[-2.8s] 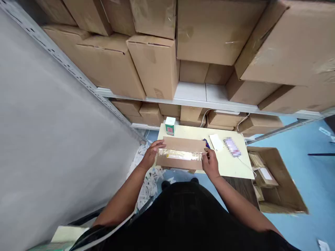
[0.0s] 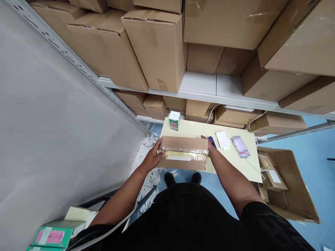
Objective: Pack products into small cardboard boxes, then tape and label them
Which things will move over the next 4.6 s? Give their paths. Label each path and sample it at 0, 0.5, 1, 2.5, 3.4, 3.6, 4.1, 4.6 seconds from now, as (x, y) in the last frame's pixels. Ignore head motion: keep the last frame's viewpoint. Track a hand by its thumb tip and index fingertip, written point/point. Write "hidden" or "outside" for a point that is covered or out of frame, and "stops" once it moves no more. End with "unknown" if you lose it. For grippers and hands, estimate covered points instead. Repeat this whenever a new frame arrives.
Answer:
small brown cardboard shipping box: (183, 153) (184, 154) (184, 155) (191, 154) stops
blue and orange tape dispenser: (211, 142) (211, 142) hidden (194, 149) (189, 148) (186, 148) (188, 147) (226, 148)
left hand: (164, 150)/(162, 138) (164, 150)/(162, 138) (167, 149)/(166, 140) (182, 147)/(183, 151) (163, 144)/(164, 148) (169, 145)/(171, 150) (183, 157)/(183, 143) (184, 157)/(183, 143)

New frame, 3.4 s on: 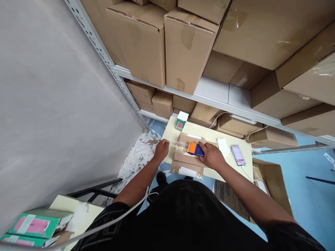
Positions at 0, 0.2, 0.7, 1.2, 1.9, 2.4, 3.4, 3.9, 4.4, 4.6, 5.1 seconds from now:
small brown cardboard shipping box: (187, 156) (187, 156) (187, 156) (187, 156) (187, 156) (189, 154) (193, 150) (197, 156) (193, 157) stops
blue and orange tape dispenser: (196, 149) (193, 149) (195, 148) (229, 154) (219, 170) (218, 164) (223, 170) stops
left hand: (168, 142)/(169, 146) (173, 144)/(174, 149) (187, 158)/(189, 144) (188, 157)/(188, 143) (189, 156)/(188, 142) (178, 163)/(179, 150) (180, 139)/(183, 143) (180, 149)/(182, 145) (186, 157)/(180, 139) (191, 159)/(184, 140) (186, 157)/(188, 145)
right hand: (200, 156)/(198, 142) (198, 155)/(197, 142) (199, 155)/(198, 141) (233, 162)/(230, 147) (223, 172)/(220, 164) (216, 169)/(216, 159) (219, 146)/(214, 151) (229, 150)/(218, 152) (207, 158)/(218, 149) (200, 160)/(215, 149) (208, 163)/(216, 150)

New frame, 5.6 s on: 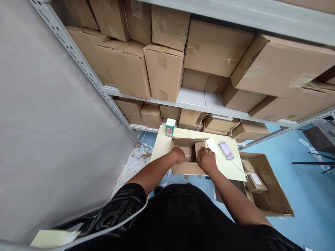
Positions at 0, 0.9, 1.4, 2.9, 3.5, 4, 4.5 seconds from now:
small brown cardboard shipping box: (189, 155) (190, 152) (195, 160) outside outside outside outside
left hand: (187, 162)/(183, 160) (174, 153)/(172, 147) (179, 165)/(174, 155) outside unknown
right hand: (199, 157)/(198, 150) (207, 155)/(209, 153) (212, 154)/(211, 156) outside outside outside outside

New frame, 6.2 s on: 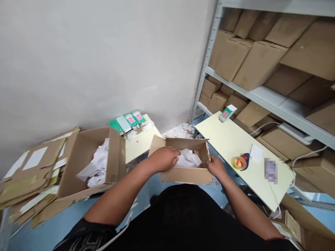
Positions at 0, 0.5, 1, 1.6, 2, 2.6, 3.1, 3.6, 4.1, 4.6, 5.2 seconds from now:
small brown cardboard shipping box: (184, 160) (225, 136) (228, 131) (227, 131) (227, 131) (227, 131) (228, 130) (229, 131) (210, 139) (163, 172) (149, 182)
green and white product box: (228, 113) (228, 113) (229, 107) (227, 111) (235, 119) (228, 129) (228, 126) (227, 127) (204, 137) (157, 172) (144, 178)
crumpled white padding sheet: (187, 158) (229, 138) (228, 130) (228, 130) (228, 130) (228, 130) (228, 130) (230, 124) (204, 132) (155, 165) (147, 184)
open carton of scrap paper: (92, 164) (92, 164) (92, 164) (92, 164) (92, 164) (92, 164) (92, 164) (92, 164) (92, 164) (92, 164) (96, 158)
left hand: (177, 160)/(179, 160) (208, 136)/(208, 136) (235, 101)/(230, 103) (233, 105)/(230, 101) (236, 105)/(232, 101) (224, 122)/(222, 121) (216, 122)/(215, 111) (215, 119)/(214, 120) (192, 140)/(188, 137) (136, 193)/(137, 182) (94, 187)/(99, 185)
right hand: (208, 161)/(206, 161) (243, 147)/(241, 148) (249, 142)/(253, 146) (249, 148)/(246, 150) (256, 125)/(256, 127) (240, 130)/(240, 134) (241, 143)/(244, 145) (246, 140)/(244, 142) (225, 135)/(226, 139) (182, 157)/(184, 160) (165, 170)/(168, 173)

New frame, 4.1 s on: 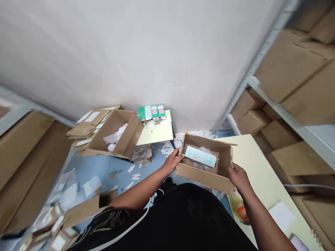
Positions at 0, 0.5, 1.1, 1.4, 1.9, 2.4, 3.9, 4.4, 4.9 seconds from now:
small brown cardboard shipping box: (205, 162) (146, 169) (135, 169) (138, 167) (139, 169) (138, 166) (171, 167) (228, 174) (246, 163)
green and white product box: (200, 157) (142, 165) (135, 164) (138, 162) (138, 164) (137, 161) (170, 165) (225, 171) (244, 159)
crumpled white padding sheet: (203, 151) (143, 159) (134, 170) (138, 168) (137, 171) (136, 169) hidden hidden hidden
bunch of white paper scraps: hidden hidden (118, 133) (118, 133) (126, 135) (121, 127) (176, 159) (225, 165) (244, 159)
left hand: (183, 154)/(184, 148) (118, 173)/(125, 165) (103, 152)/(107, 152) (105, 147)/(112, 143) (122, 147)/(130, 140) (109, 132)/(113, 130) (152, 154)/(157, 153) (210, 155)/(211, 154) (232, 151)/(242, 142)
right hand: (228, 167)/(227, 172) (169, 165)/(171, 168) (149, 168)/(151, 172) (153, 163)/(155, 166) (154, 168)/(156, 171) (153, 166)/(154, 170) (190, 187)/(189, 189) (244, 198)/(248, 197) unknown

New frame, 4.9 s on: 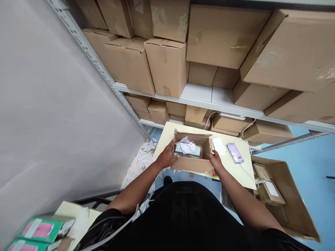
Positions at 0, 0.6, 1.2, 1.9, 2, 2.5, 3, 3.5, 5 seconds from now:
small brown cardboard shipping box: (192, 152) (192, 148) (194, 147) (192, 144) (191, 144) (192, 144) (193, 144) (186, 144) (192, 145)
blue and orange tape dispenser: (215, 171) (215, 171) (215, 171) (214, 168) (214, 167) (214, 165) (223, 154) (186, 136) (187, 138)
left hand: (178, 156)/(174, 141) (180, 138)/(178, 131) (181, 133)/(182, 135) (182, 135)/(184, 131) (184, 138)/(185, 138) (183, 146)/(186, 145) (190, 140)/(189, 142) (180, 132)/(182, 136) (182, 146)/(179, 134)

